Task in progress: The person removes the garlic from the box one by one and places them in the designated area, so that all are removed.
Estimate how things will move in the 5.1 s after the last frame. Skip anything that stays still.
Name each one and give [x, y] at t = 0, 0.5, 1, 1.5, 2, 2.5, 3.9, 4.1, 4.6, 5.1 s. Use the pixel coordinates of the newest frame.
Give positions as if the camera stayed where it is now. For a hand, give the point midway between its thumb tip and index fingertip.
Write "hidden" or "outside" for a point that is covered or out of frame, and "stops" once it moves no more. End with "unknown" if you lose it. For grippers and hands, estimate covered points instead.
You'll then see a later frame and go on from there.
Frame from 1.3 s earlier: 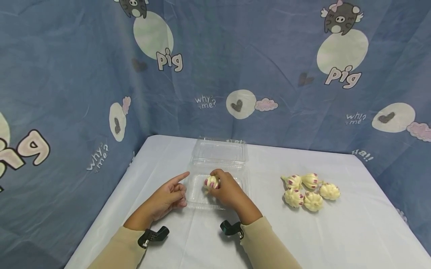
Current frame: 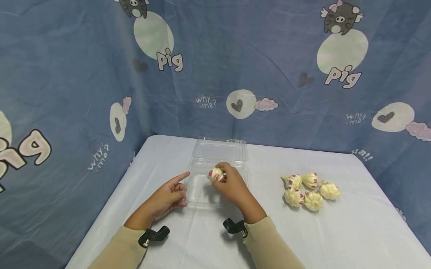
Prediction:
white garlic bulb with purple streaks: [217, 176] [220, 173] [223, 170] [231, 172] [244, 174] [255, 176] [314, 183] [321, 187] [330, 193] [337, 198]
right hand: [208, 174] [212, 170] [215, 167] [223, 169] [237, 171] [247, 173] [307, 179] [313, 182] [324, 189] [333, 192]

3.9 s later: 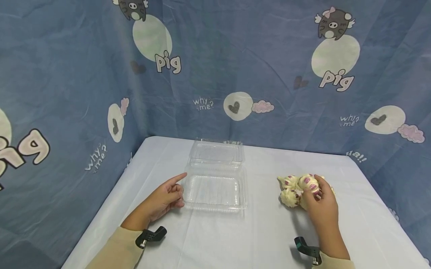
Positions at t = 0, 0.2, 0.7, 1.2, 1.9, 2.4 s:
white garlic bulb with purple streaks: [309, 184] [316, 188] [325, 194] [332, 198] [330, 204] [326, 204]
right hand: [303, 180] [309, 182] [319, 190] [328, 193] [325, 198] [323, 197]

